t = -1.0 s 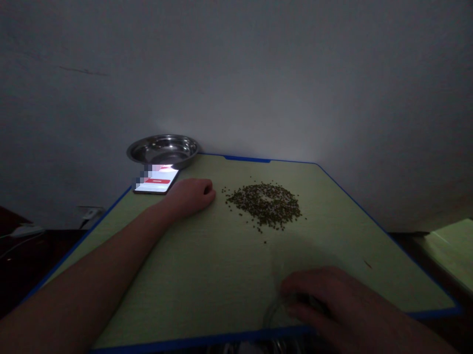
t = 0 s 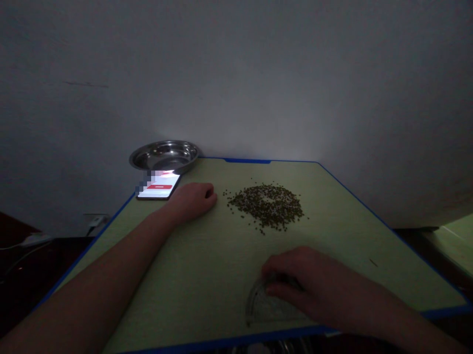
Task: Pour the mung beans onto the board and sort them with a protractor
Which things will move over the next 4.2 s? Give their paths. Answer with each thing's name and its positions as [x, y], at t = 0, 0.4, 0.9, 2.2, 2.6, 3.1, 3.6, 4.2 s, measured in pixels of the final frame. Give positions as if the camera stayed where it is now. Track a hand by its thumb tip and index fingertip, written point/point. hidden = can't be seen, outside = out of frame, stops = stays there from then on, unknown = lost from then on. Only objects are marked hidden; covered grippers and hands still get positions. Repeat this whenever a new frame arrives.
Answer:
clear plastic protractor: [277, 303] [291, 297] [287, 236] [271, 237] [273, 244] [283, 248] [263, 278] [279, 312]
right hand: [270, 288]/[266, 293] [283, 281]/[277, 283] [283, 223]/[279, 226] [268, 229]/[266, 233] [269, 236]/[264, 237] [281, 240]/[275, 241] [261, 265]/[260, 269] [276, 300]/[270, 309]

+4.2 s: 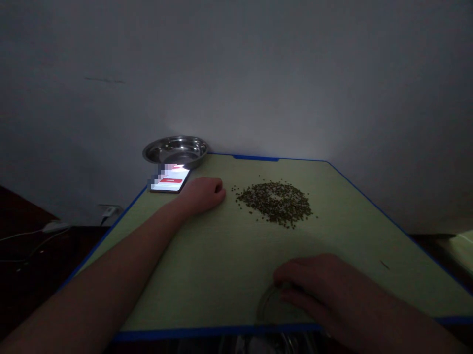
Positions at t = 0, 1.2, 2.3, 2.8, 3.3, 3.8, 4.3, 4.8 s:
clear plastic protractor: [286, 306] [276, 308] [280, 202] [304, 187] [303, 194] [300, 198] [301, 196] [304, 196]
pile of mung beans: [276, 202] [276, 202] [265, 195] [271, 198] stops
right hand: [284, 294]/[277, 302] [283, 311]/[277, 306] [278, 195]/[277, 197] [304, 179]/[305, 185] [300, 188]/[302, 193] [296, 189]/[301, 194] [297, 188]/[301, 192] [305, 187]/[305, 191]

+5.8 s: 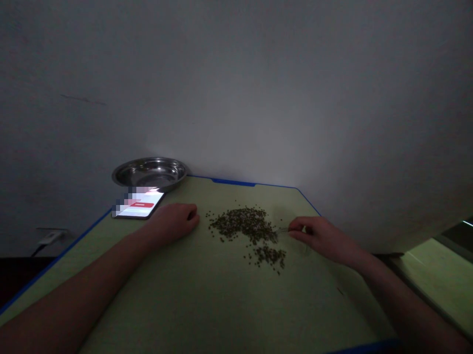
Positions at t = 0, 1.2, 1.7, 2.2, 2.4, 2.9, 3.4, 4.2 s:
clear plastic protractor: [290, 240] [292, 298] [293, 309] [284, 346] [281, 353] outside outside [275, 308]
right hand: [290, 233]/[290, 238] [288, 283]/[295, 293] [291, 292]/[298, 302] [283, 336]/[283, 341] [280, 344]/[277, 349] [264, 332]/[267, 342] [261, 352]/outside [265, 288]/[263, 295]

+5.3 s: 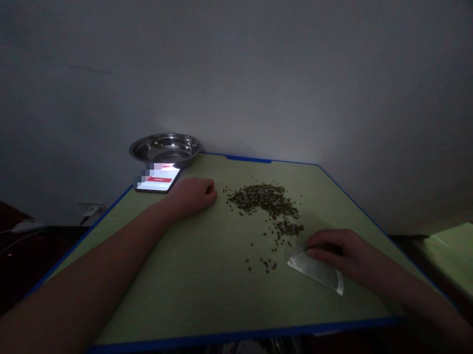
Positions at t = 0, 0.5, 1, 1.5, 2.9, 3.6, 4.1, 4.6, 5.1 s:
clear plastic protractor: [316, 268] [291, 283] [291, 293] [283, 313] [262, 259] [272, 310] [303, 260] [294, 251] [283, 267]
right hand: [306, 251]/[307, 261] [281, 264]/[282, 271] [282, 279]/[282, 284] [272, 299]/[269, 300] [257, 248]/[255, 250] [263, 299]/[266, 306] [297, 246]/[294, 255] [288, 232]/[287, 241] [275, 249]/[273, 258]

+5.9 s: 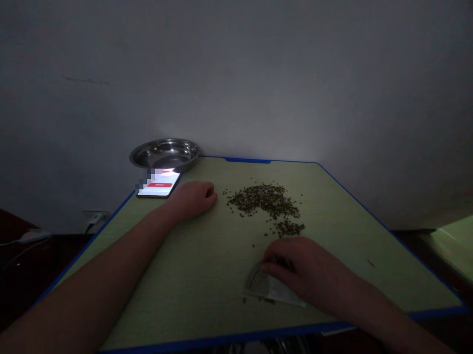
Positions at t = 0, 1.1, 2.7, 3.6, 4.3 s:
clear plastic protractor: [273, 285] [303, 293] [316, 208] hidden [285, 195]
right hand: [266, 265]/[266, 271] [294, 282]/[300, 295] [310, 195]/[320, 209] unknown

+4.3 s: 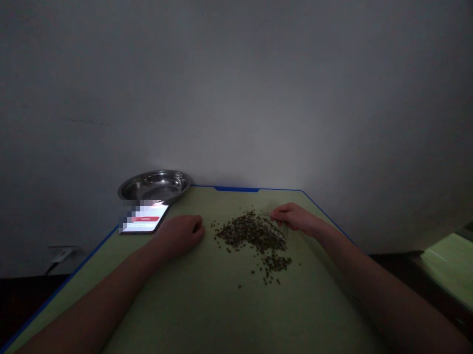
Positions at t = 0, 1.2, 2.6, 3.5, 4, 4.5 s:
clear plastic protractor: [275, 226] [365, 303] [236, 300] [215, 232] [250, 222] hidden
left hand: [203, 228]/[195, 236] [204, 227]/[196, 235] [203, 228]/[196, 235] [196, 214]/[192, 223] [198, 218]/[193, 226] [201, 221]/[195, 229]
right hand: [267, 215]/[269, 219] [352, 286]/[360, 296] [237, 280]/[233, 287] [212, 222]/[213, 219] [252, 212]/[253, 212] unknown

